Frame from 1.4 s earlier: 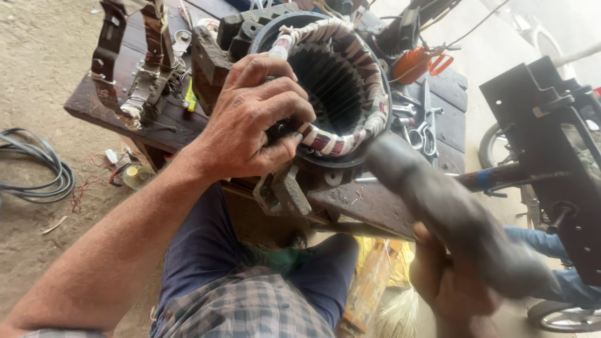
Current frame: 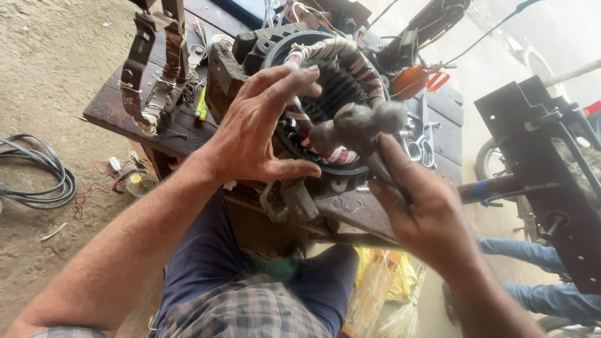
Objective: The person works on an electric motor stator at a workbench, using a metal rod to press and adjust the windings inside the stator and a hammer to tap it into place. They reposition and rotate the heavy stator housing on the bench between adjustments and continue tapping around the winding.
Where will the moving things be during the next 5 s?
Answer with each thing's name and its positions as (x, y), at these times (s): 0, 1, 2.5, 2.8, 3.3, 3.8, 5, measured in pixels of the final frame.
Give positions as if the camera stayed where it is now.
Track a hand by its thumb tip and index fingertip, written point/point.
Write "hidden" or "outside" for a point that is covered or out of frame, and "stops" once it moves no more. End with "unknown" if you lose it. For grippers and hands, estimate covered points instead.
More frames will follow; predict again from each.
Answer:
ball-peen hammer: (368, 143) (395, 66) (336, 33) (373, 9) outside (346, 32) outside
left hand: (320, 174)/(309, 70) (307, 178)/(291, 49) (318, 155)/(302, 111) (318, 153)/(300, 110) (317, 155)/(298, 101) (315, 150)/(297, 96) (316, 155)/(299, 107)
right hand: (375, 188)/(387, 136) (404, 127)/(417, 73) (358, 72)/outside (402, 73)/(401, 27) (416, 31)/outside (365, 48)/(363, 34) (307, 19)/outside

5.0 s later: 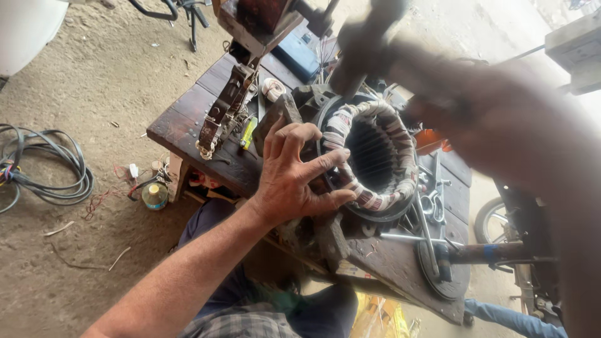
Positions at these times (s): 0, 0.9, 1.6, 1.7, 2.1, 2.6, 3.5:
ball-peen hammer: (394, 61) (438, 124) (400, 144) (403, 131) (356, 80) (362, 65) (391, 105)
left hand: (353, 198)/(344, 154) (349, 194)/(316, 108) (344, 200)/(317, 109) (348, 200)/(313, 108) (348, 201)/(310, 147) (347, 198)/(306, 150) (344, 196)/(316, 133)
right hand: (383, 97)/(347, 36) (394, 170)/(403, 132) (392, 177)/(410, 134) (400, 162)/(411, 123) (397, 75)/(370, 76) (390, 87)/(352, 79) (406, 124)/(405, 97)

